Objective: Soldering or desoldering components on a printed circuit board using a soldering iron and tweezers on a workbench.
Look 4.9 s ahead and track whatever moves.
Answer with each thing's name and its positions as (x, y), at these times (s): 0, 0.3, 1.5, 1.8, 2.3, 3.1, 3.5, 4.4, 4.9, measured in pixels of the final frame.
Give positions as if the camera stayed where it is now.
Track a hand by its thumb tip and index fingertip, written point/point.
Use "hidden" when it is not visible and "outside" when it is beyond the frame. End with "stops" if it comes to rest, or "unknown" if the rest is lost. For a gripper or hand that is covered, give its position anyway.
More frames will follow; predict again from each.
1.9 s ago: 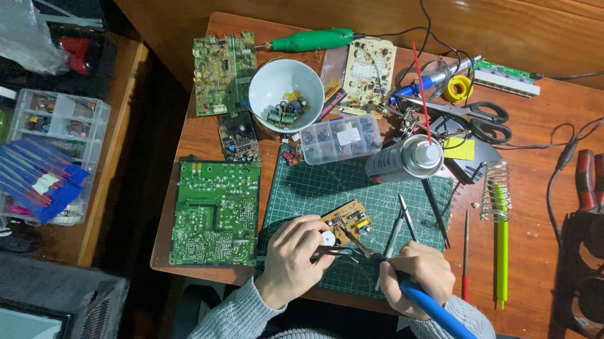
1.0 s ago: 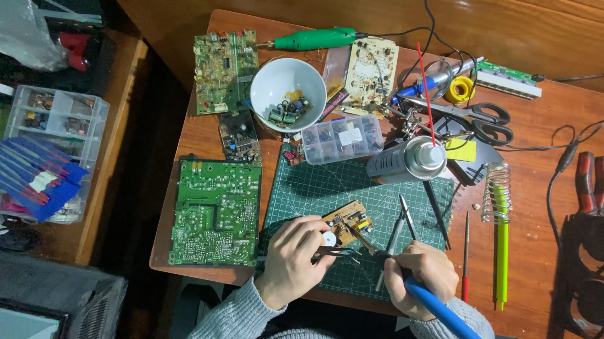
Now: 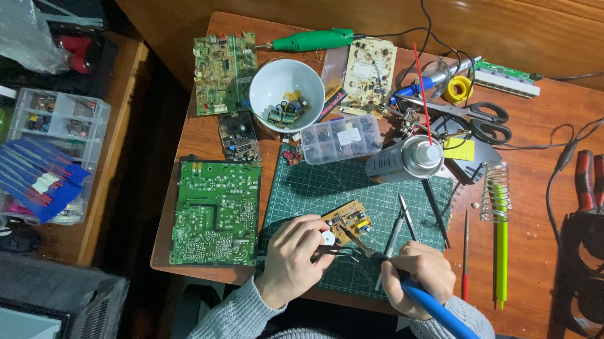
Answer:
blue-handled soldering iron: (409, 284) (409, 285) (406, 283) (410, 284) (417, 285) (428, 284) (436, 287) stops
black curved tweezers: (331, 250) (331, 250) (332, 252) (332, 251) (331, 251) (326, 245) (328, 262) (335, 249) (336, 253)
left hand: (331, 246)/(318, 246) (331, 247)/(318, 246) (331, 249)/(319, 243) (329, 246)/(318, 245) (329, 244)/(320, 241) (330, 235)/(315, 241) (348, 271)/(313, 261) (349, 254)/(335, 253) (345, 255)/(335, 257)
right hand: (387, 261)/(389, 272) (387, 261)/(389, 272) (386, 260)/(388, 271) (390, 260)/(397, 274) (397, 263)/(403, 275) (412, 260)/(418, 274) (428, 270)/(429, 275) stops

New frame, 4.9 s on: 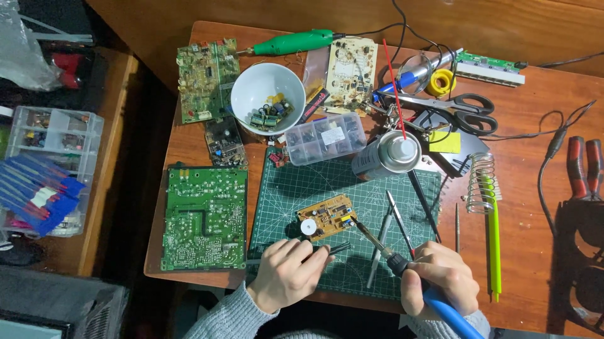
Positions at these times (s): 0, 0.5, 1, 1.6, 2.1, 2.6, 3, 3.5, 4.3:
black curved tweezers: (323, 252) (320, 251) (319, 250) (319, 248) (316, 238) (316, 231) stops
left hand: (332, 254)/(322, 256) (327, 249)/(318, 256) (328, 249)/(316, 256) (326, 250)/(314, 257) (318, 238)/(312, 238) (322, 230)/(316, 234) (325, 231)/(319, 228) (323, 230)/(319, 224) (316, 230)/(314, 223)
right hand: (408, 268)/(411, 271) (408, 267)/(409, 271) (407, 266)/(411, 272) (404, 264)/(409, 270) (404, 263)/(408, 271) stops

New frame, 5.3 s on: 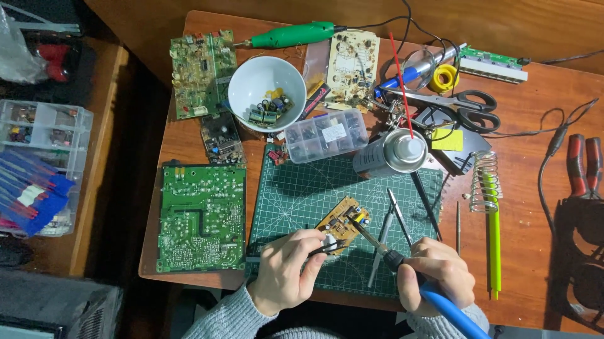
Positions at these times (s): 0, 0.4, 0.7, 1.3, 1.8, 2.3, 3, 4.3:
black curved tweezers: (321, 250) (319, 238) (319, 234) (326, 231) (328, 230) (327, 230) (325, 236) (324, 249)
left hand: (321, 255)/(320, 245) (315, 243)/(318, 234) (311, 239)/(318, 229) (330, 225)/(330, 226) (331, 227)/(333, 226) (329, 228)/(332, 223) (327, 229)/(331, 228) (329, 246)/(329, 236)
right hand: (403, 262)/(408, 269) (422, 271)/(422, 273) (420, 272)/(421, 274) (419, 271)/(422, 274) (417, 269)/(419, 274) (416, 269)/(419, 272) stops

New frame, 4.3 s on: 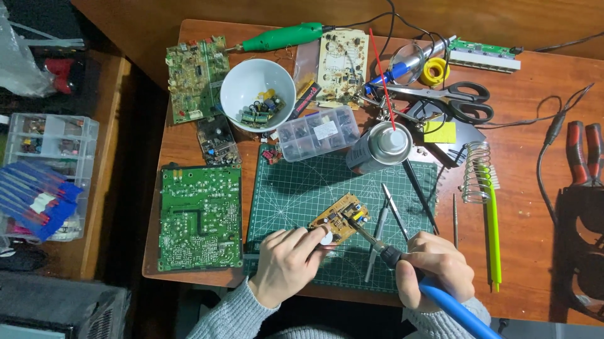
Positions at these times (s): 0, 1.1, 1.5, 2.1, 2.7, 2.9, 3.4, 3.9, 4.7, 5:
blue-handled soldering iron: (418, 281) (415, 276) (413, 275) (396, 267) (406, 269) (408, 271) (420, 277) (425, 278) stops
black curved tweezers: (319, 245) (316, 227) (315, 225) (319, 231) (321, 230) (322, 228) (317, 225) (321, 248) (310, 256) (302, 253)
small brown circuit board with white disc: (339, 221) (336, 222) (335, 222) (338, 223) (338, 224) (338, 224) (339, 223) (341, 224) (333, 224) (321, 221)
left hand: (324, 241)/(323, 231) (316, 230)/(315, 221) (313, 230)/(313, 221) (323, 234)/(322, 225) (319, 232)/(320, 224) (317, 233)/(319, 224) (308, 230)/(305, 230) (317, 241)/(320, 225) (318, 239)/(317, 227) (310, 237)/(305, 222)
right hand: (402, 257)/(407, 266) (401, 256)/(405, 264) (396, 253)/(400, 261) (369, 249)/(375, 251) (392, 251)/(396, 258) (393, 252)/(397, 259) (413, 258)/(413, 258) stops

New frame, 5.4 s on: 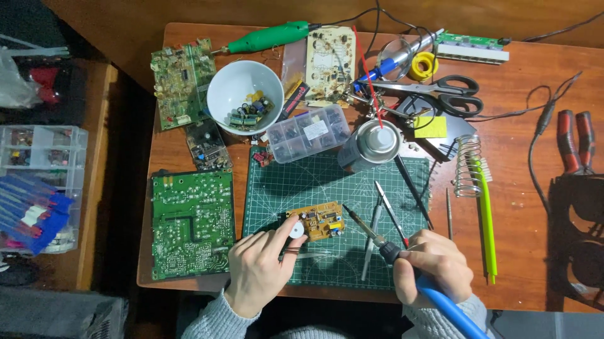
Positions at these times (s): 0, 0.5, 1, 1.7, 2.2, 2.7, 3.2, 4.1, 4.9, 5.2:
blue-handled soldering iron: (415, 277) (423, 285) (424, 285) (423, 286) (421, 285) (420, 284) (400, 279) (399, 262) stops
black curved tweezers: (296, 251) (302, 240) (313, 245) (317, 247) (317, 246) (318, 247) (299, 237) (305, 229) stops
left hand: (303, 236)/(296, 218) (297, 244)/(298, 234) (314, 249)/(327, 237) (317, 245)/(334, 239) (324, 243)/(334, 239) (318, 249)/(328, 243) (294, 235)/(300, 228) (290, 233)/(302, 224) (293, 234)/(308, 227) (292, 235)/(306, 227)
right hand: (399, 256)/(404, 261) (408, 261)/(415, 279) (414, 266)/(413, 267) (410, 266)/(410, 268) (408, 265)/(409, 269) (407, 264)/(407, 268) (375, 254)/(380, 267) (373, 239)/(389, 257) (371, 239)/(385, 254) (371, 239)/(384, 254)

